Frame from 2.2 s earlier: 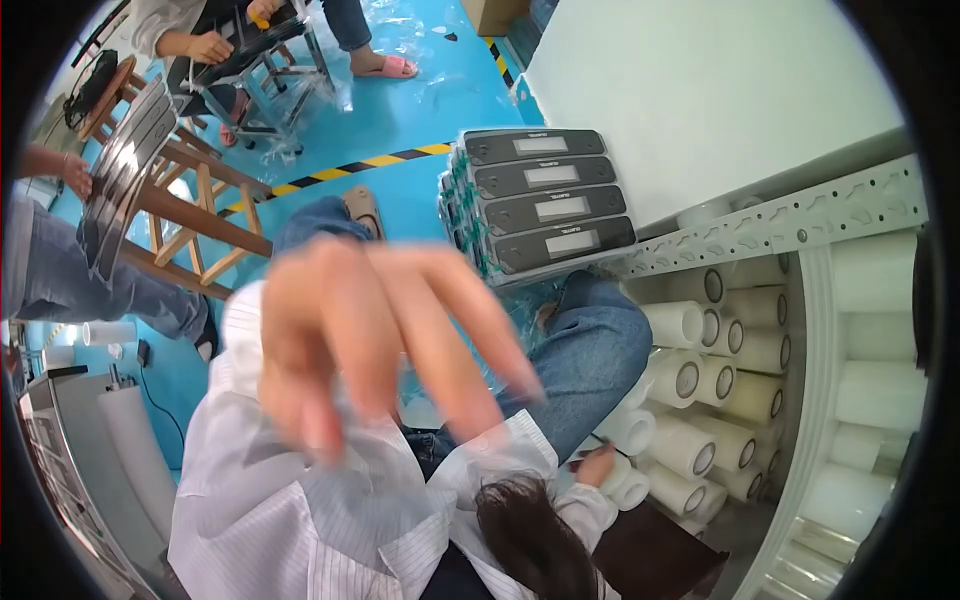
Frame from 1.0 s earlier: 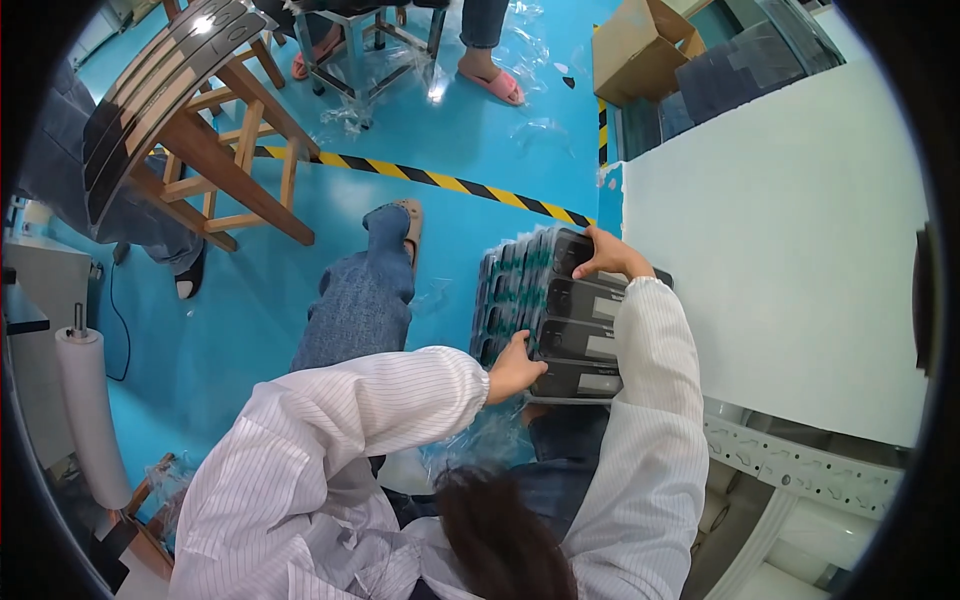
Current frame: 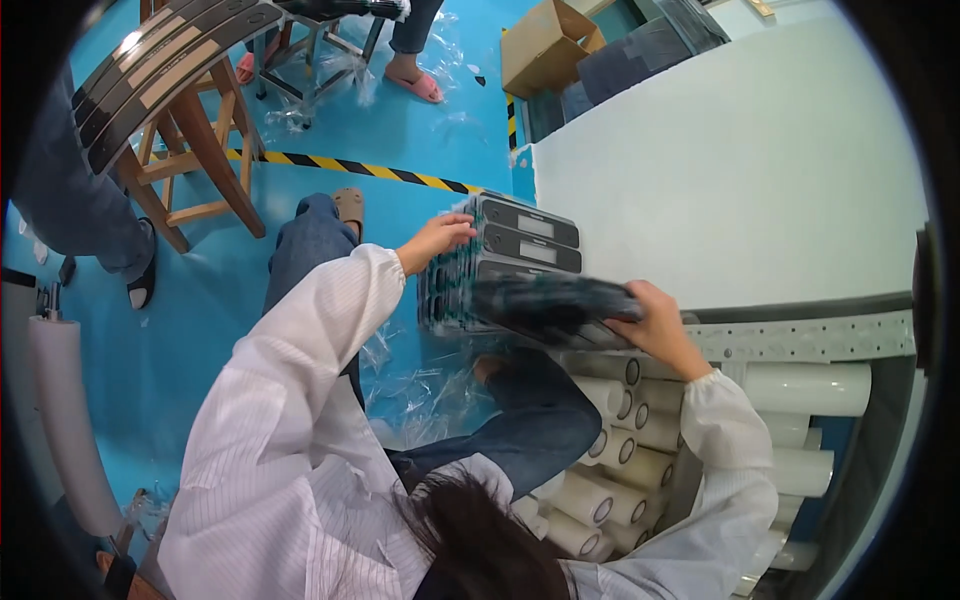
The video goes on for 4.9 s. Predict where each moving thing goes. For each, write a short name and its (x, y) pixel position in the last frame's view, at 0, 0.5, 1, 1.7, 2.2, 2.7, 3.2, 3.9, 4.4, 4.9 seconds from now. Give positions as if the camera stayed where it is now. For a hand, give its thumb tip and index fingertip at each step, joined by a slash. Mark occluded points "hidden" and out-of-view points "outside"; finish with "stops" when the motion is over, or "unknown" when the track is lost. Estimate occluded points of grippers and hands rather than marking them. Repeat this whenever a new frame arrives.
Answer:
batch of black panel sheets: (555, 304) (533, 303) (528, 290) (505, 289) (516, 296) (557, 299) (583, 279) (521, 300) (562, 317) (562, 317)
single black panel: hidden hidden hidden (604, 340) (608, 351) (585, 369) (591, 363) (611, 352) (553, 336) (623, 450)
left hand: (466, 228)/(468, 223) (466, 244)/(480, 262) (487, 274)/(466, 290) (456, 267)/(422, 254) (485, 367)/(518, 364) (511, 323)/(556, 308) (559, 288)/(563, 261) (498, 374)/(522, 365) (528, 325)/(522, 300) (506, 384)/(519, 372)
right hand: (612, 331)/(618, 300) (618, 293)/(620, 286) (584, 294)/(585, 289) (617, 321)/(616, 316) (623, 328)/(618, 324) (591, 341)/(590, 336) (598, 331)/(595, 326) (615, 323)/(606, 318) (547, 333)/(568, 316) (603, 490)/(605, 482)

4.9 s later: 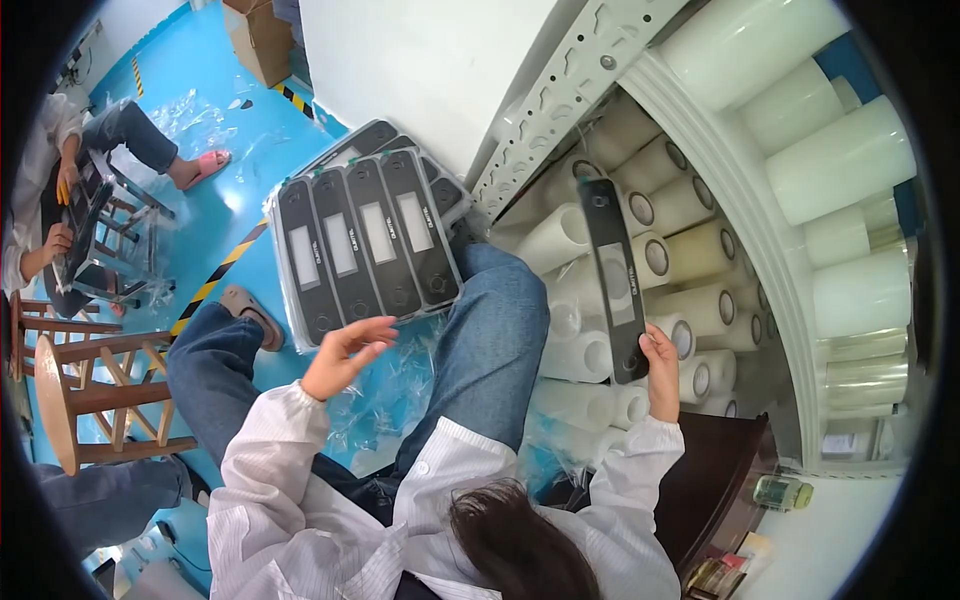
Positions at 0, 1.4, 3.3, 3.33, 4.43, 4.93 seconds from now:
single black panel: (614, 280) (615, 213) stops
sheet of four black panels: (365, 247) (342, 241) (355, 243) stops
left hand: (382, 347)/(391, 320) (376, 275)/(365, 239) (365, 279)/(355, 245) (366, 277)/(355, 243) (339, 265)/(327, 232) (341, 269)/(342, 231)
right hand: (640, 336)/(639, 322) (297, 213)/(281, 196) (344, 227)/(319, 210) (353, 223)/(329, 208) (351, 226)/(346, 223) (334, 194)/(312, 186)

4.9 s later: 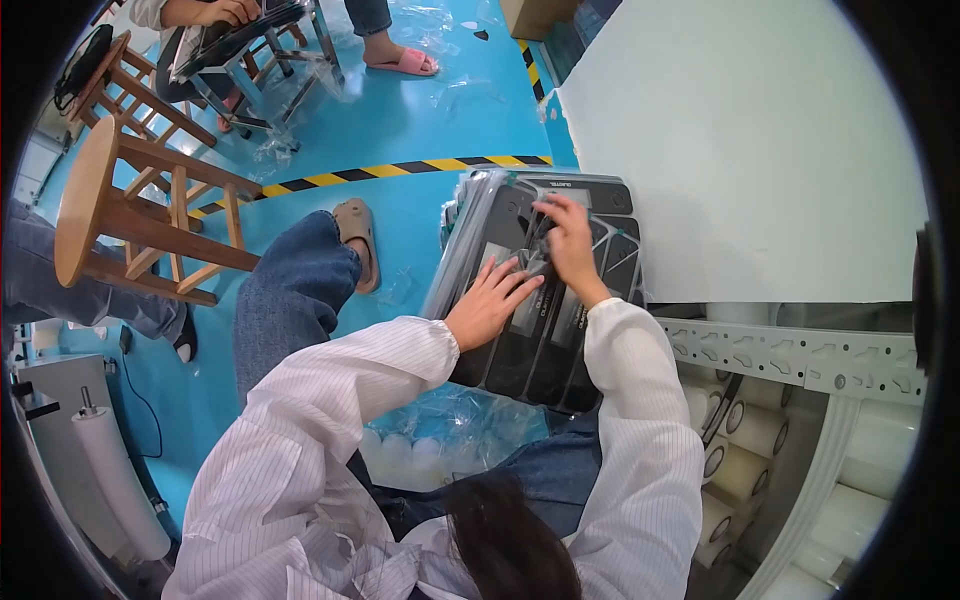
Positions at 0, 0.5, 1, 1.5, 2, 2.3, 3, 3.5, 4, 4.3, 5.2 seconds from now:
sheet of four black panels: (543, 300) (543, 300) (543, 300) (543, 300) (543, 300) (547, 297) (468, 295) (122, 61) (131, 166) (88, 188) (88, 188)
clear plastic film: (534, 255) (521, 284) (538, 304) (525, 315) (538, 313) (530, 314) (451, 336) (415, 409) hidden hidden hidden
left hand: (505, 303)/(538, 273) (511, 296)/(525, 254) (520, 316)/(537, 294) (523, 311)/(542, 288) (517, 317)/(540, 304) (524, 311)/(537, 301) (403, 218)/(402, 220) unknown
right hand: (554, 227)/(541, 203) (536, 278)/(536, 271) (596, 257)/(594, 247) (549, 309)/(541, 288) (635, 261)/(635, 254) (518, 339)/(539, 314) (466, 354)/(462, 343) (426, 434)/(408, 424) (440, 420)/(433, 418) (525, 280)/(516, 267) (545, 232)/(538, 202)

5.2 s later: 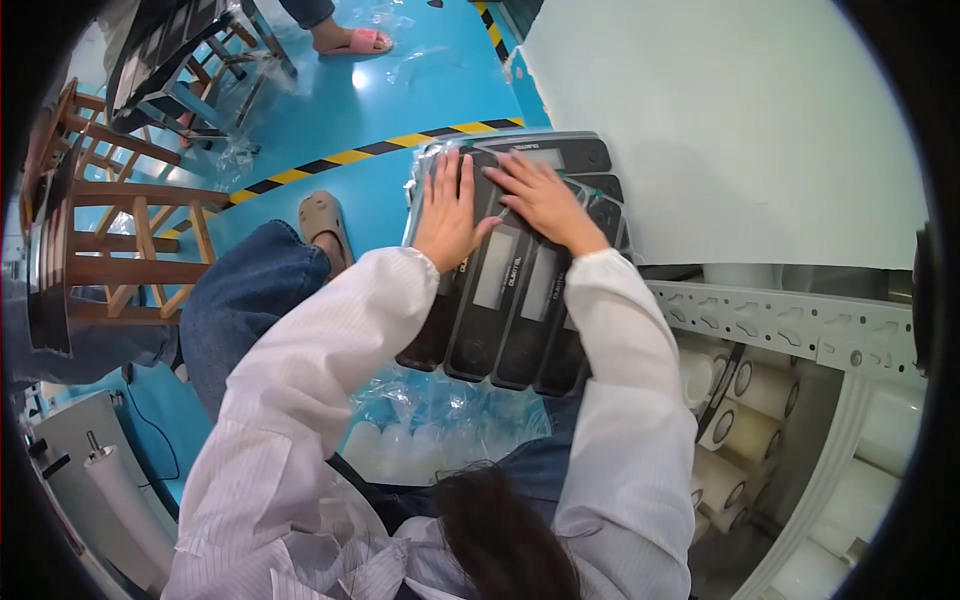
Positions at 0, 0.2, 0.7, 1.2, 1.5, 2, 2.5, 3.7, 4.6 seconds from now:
sheet of four black panels: (507, 273) (507, 273) (507, 273) (507, 273) (517, 270) (489, 273) (439, 285) (36, 284) (44, 257)
clear plastic film: hidden (551, 232) (548, 231) (541, 247) (536, 248) (502, 253) (423, 281) (359, 431) hidden
left hand: (495, 216)/(467, 157) (491, 210)/(469, 150) (483, 179)/(488, 171) (512, 205)/(515, 198) (527, 201)/(522, 194) (503, 260)/(503, 253) (382, 180)/(387, 179) (54, 318)/(42, 324) (467, 417)/(488, 392)
right hand: (513, 200)/(501, 169) (603, 247)/(598, 222) (601, 217)/(599, 206) (562, 240)/(571, 241) (514, 264)/(562, 216) (474, 260)/(502, 211) (445, 293)/(437, 287) (401, 461)/(396, 463) (575, 224)/(572, 197)

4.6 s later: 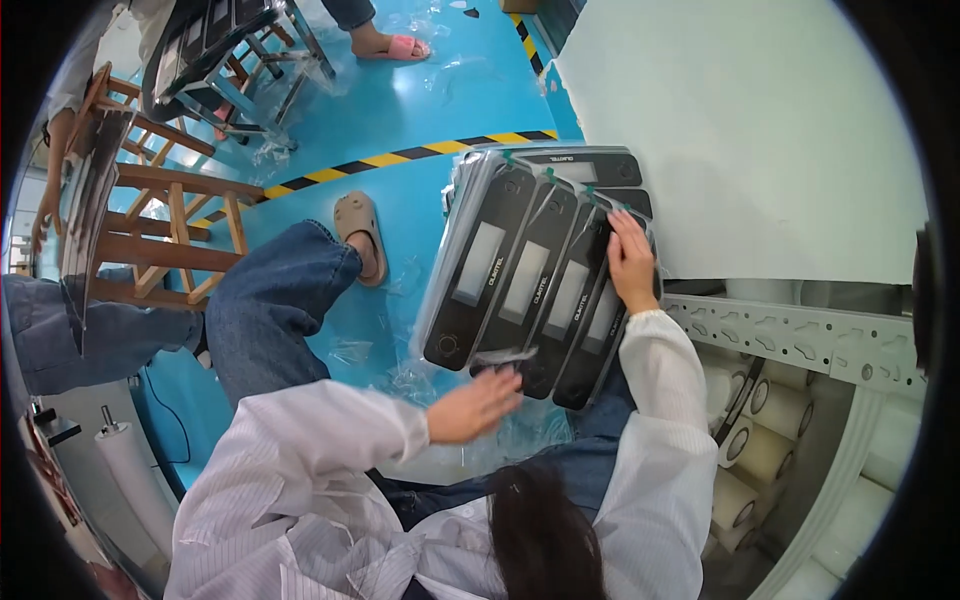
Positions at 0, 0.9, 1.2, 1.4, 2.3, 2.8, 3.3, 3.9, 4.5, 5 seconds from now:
sheet of four black panels: (540, 280) (540, 280) (540, 280) (540, 280) (540, 280) (540, 280) (536, 319) (532, 330) (423, 368) (111, 211)
clear plastic film: hidden hidden (549, 213) (554, 212) (593, 290) (588, 295) (548, 301) (532, 307) (424, 365) (444, 357)
left hand: (493, 419)/(516, 396) (463, 451)/(491, 437) (499, 179)/(497, 160) (501, 167)/(496, 159) (556, 222)/(552, 210) (552, 225)/(553, 221) (526, 321)/(525, 315) (522, 306)/(530, 307) (373, 298)/(389, 268) (44, 269)/(49, 238)
right hand: (606, 236)/(604, 210) (622, 238)/(615, 213) (583, 244)/(580, 235) (596, 245)/(590, 233) (635, 268)/(633, 253) (616, 283)/(621, 275) (575, 289)/(597, 272) (518, 310)/(536, 284) (437, 372)/(437, 365) (454, 372)/(453, 368)

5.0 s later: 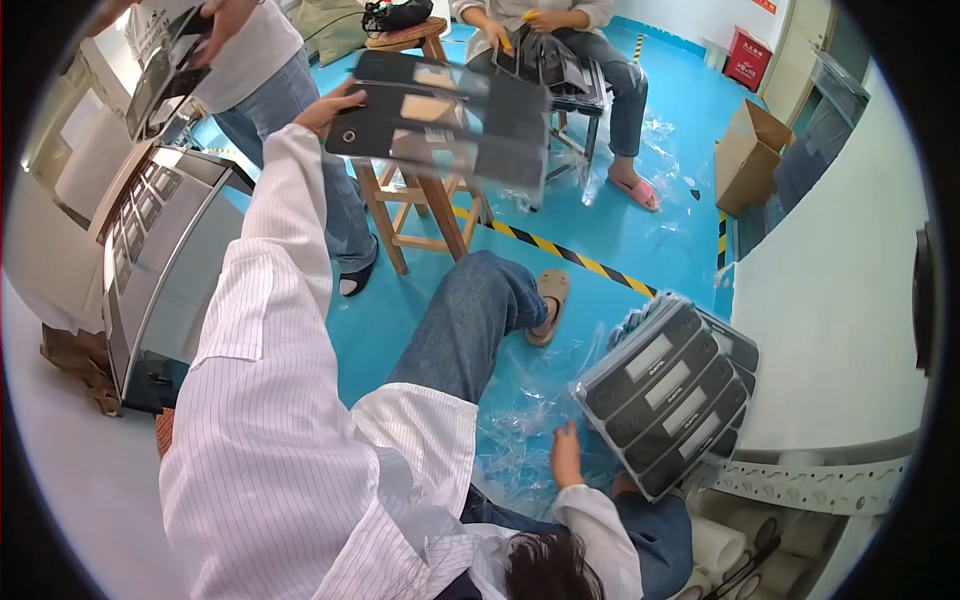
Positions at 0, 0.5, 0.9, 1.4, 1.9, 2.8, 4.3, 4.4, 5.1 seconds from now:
sheet of four black panels: (442, 123) (415, 81) (423, 108) (423, 108) (423, 108) (423, 108) (423, 108) (423, 108) hidden
clear plastic film: (552, 420) (525, 430) (549, 423) hidden hidden hidden hidden hidden hidden
clear plastic film: hidden hidden hidden hidden hidden hidden (706, 366) (700, 379) (671, 401)
left hand: (364, 89)/(371, 78) (333, 142)/(316, 139) (592, 313)/(595, 295) (480, 436)/(518, 414) (533, 424)/(569, 395) (659, 348)/(666, 311) (694, 350)/(699, 346) (692, 371)/(694, 369) (664, 396)/(671, 393)
right hand: (551, 436)/(552, 432) (532, 453)/(535, 447) (572, 457)/(557, 454) (666, 380)/(657, 385) (701, 377)/(705, 355) (677, 339)/(685, 315) (716, 381)/(719, 370) (722, 382)/(724, 373) (731, 413)/(733, 400)

